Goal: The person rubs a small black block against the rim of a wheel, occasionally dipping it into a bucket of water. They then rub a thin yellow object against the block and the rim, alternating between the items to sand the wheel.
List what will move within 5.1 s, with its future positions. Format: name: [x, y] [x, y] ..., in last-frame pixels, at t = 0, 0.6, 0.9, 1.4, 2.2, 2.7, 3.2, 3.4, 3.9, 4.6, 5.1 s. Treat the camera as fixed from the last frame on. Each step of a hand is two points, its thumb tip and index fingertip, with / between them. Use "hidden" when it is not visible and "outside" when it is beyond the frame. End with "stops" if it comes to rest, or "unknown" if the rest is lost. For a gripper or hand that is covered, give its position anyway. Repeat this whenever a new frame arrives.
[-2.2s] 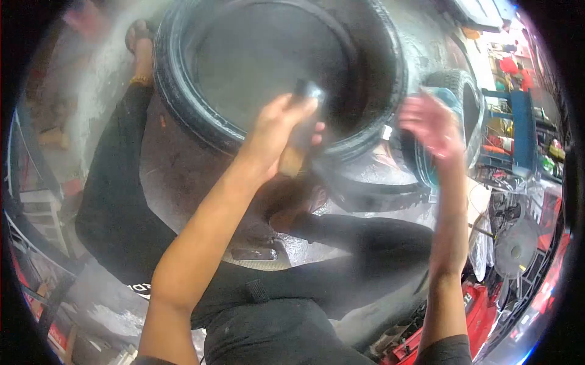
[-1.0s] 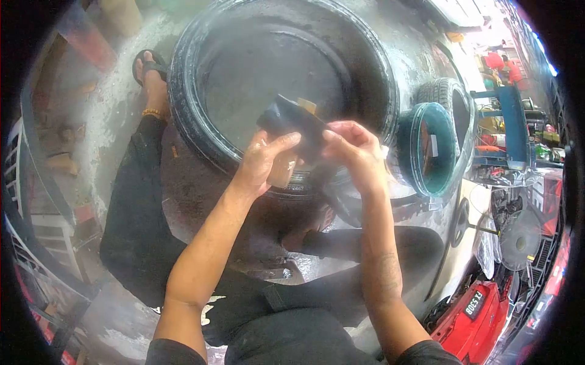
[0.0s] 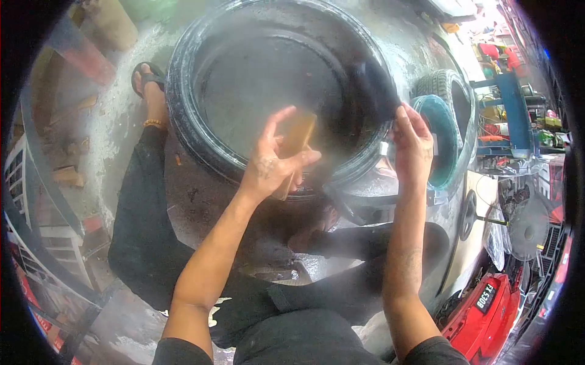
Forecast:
thin yellow sanding block: [294, 151] [290, 150] [286, 142] [308, 136] [277, 137] [297, 176] [288, 170] [283, 146] [281, 169] [286, 171] [285, 173]
black sandpaper sheet: [377, 89] [369, 100] [361, 104] [328, 112] [336, 102] [307, 116] [304, 118] [316, 108] [314, 133] [309, 137] [307, 136]
left hand: [314, 150]/[300, 119] [280, 123]/[312, 135] [280, 121]/[291, 114] [287, 129]/[293, 130] [259, 108]/[272, 102] [321, 159]/[324, 143] [280, 120]/[307, 128] [296, 126]/[297, 114] [293, 126]/[304, 115] [281, 116]/[309, 115] [275, 113]/[310, 130]
right hand: [401, 110]/[398, 103] [391, 120]/[388, 111] [385, 121]/[384, 110] [347, 124]/[345, 115] [361, 115]/[367, 105] [344, 122]/[345, 113] [335, 131]/[336, 122] [316, 143]/[320, 140] [320, 129]/[322, 127] [325, 136]/[327, 112] [323, 136]/[320, 114]

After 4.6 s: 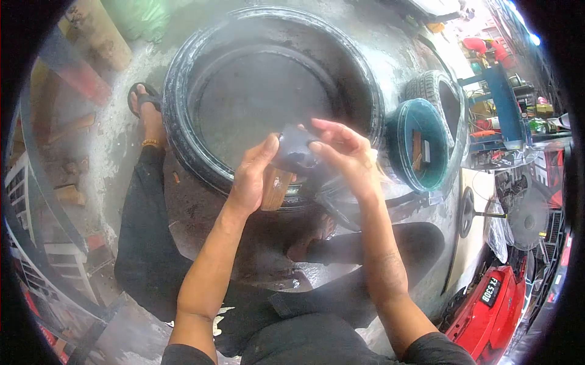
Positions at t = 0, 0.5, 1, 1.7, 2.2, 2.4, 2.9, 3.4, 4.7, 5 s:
thin yellow sanding block: [278, 184] [277, 186] [278, 189] [303, 139] [311, 151] [313, 154] hidden hidden [251, 254] [292, 219]
black sandpaper sheet: [298, 151] [296, 150] [298, 152] [287, 120] [317, 139] [323, 140] [292, 191] hidden hidden hidden
long curved black plastic trim: [411, 199] [411, 199] [411, 199] [411, 199] [411, 199] [411, 199] [400, 197] [387, 195] stops
left hand: [271, 134]/[296, 130] [265, 131]/[298, 144] [272, 135]/[296, 149] [304, 150]/[259, 115] [315, 167]/[297, 152] [318, 165]/[302, 148] [291, 203]/[286, 188] [304, 218]/[310, 195] [292, 239]/[306, 202] [285, 226]/[285, 206]
right hand: [312, 149]/[314, 126] [310, 149]/[307, 129] [306, 148]/[310, 125] [306, 141]/[308, 123] [315, 141]/[321, 120] [330, 143]/[330, 123] [306, 205]/[315, 176] [312, 216]/[310, 195] stops

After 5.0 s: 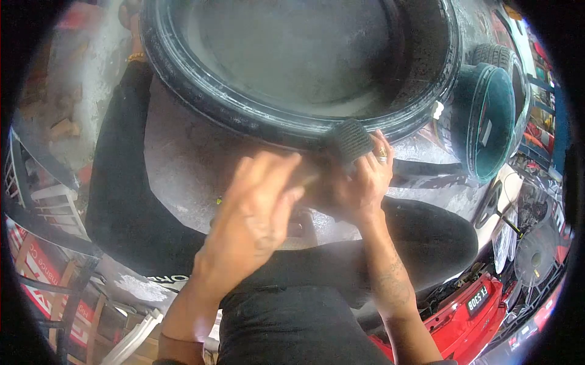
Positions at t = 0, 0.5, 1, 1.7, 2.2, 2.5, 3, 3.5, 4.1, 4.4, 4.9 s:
black sandpaper sheet: hidden hidden [334, 122] [337, 116] [340, 115] [350, 108] hidden hidden [352, 131] [348, 141] [350, 127]
left hand: [290, 188]/[296, 156] [328, 164]/[335, 147] [325, 137]/[325, 119] [334, 138]/[332, 122] [336, 133]/[337, 119] [343, 119]/[343, 104] [323, 150]/[333, 130] [332, 151]/[334, 135] [331, 153]/[343, 134] [326, 167]/[337, 146] [329, 148]/[343, 128]

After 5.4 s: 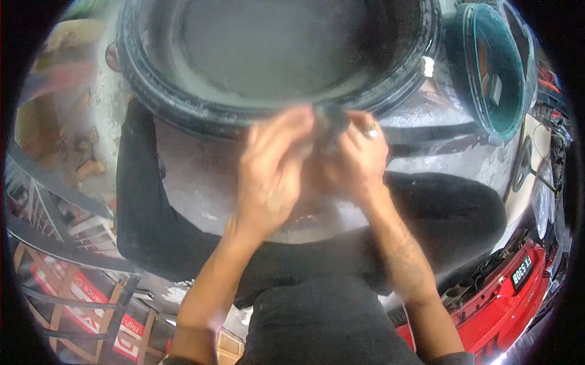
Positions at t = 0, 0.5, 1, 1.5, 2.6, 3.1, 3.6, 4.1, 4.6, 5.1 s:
black sandpaper sheet: hidden hidden hidden [316, 132] [309, 109] [309, 99] [288, 81] hidden hidden hidden
long curved black plastic trim: [450, 135] [447, 137] [447, 139] [457, 144] [464, 165] [464, 165] [475, 166] [462, 138] [462, 137] [471, 145]
left hand: [300, 147]/[312, 123] [297, 144]/[305, 121] [304, 156]/[307, 132] [306, 153]/[306, 132] [314, 118]/[307, 107] [314, 99]/[304, 103] [304, 94]/[298, 97] [324, 143]/[322, 123] [333, 114]/[330, 95] [325, 103]/[319, 92]
right hand: [326, 159]/[324, 121] [322, 152]/[322, 118] [322, 151]/[321, 117] [323, 150]/[323, 118] [324, 144]/[330, 116] [316, 140]/[329, 106] [328, 131]/[335, 112] [331, 152]/[332, 116] [331, 154]/[338, 129] [332, 147]/[336, 121]

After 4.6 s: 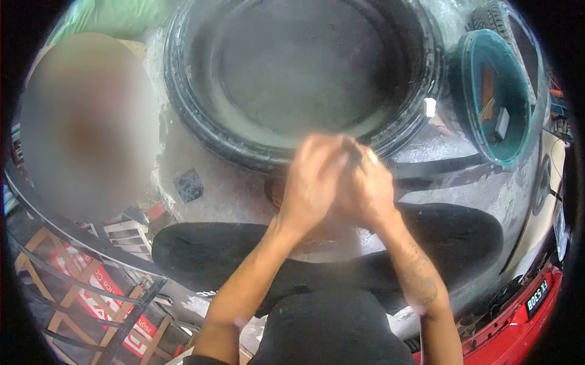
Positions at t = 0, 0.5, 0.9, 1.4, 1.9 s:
black sandpaper sheet: hidden hidden [508, 115] [441, 98] [361, 94]
long curved black plastic trim: [457, 171] [464, 178] [472, 180] [479, 178] [471, 181]
left hand: [342, 159]/[340, 144] [336, 151]/[333, 141] [512, 123]/[508, 104] [464, 100]/[463, 95] [365, 109]/[355, 93]
right hand: [345, 188]/[350, 168] [346, 183]/[349, 161] [343, 176]/[345, 155] [347, 201]/[346, 179] [346, 173]/[347, 148]

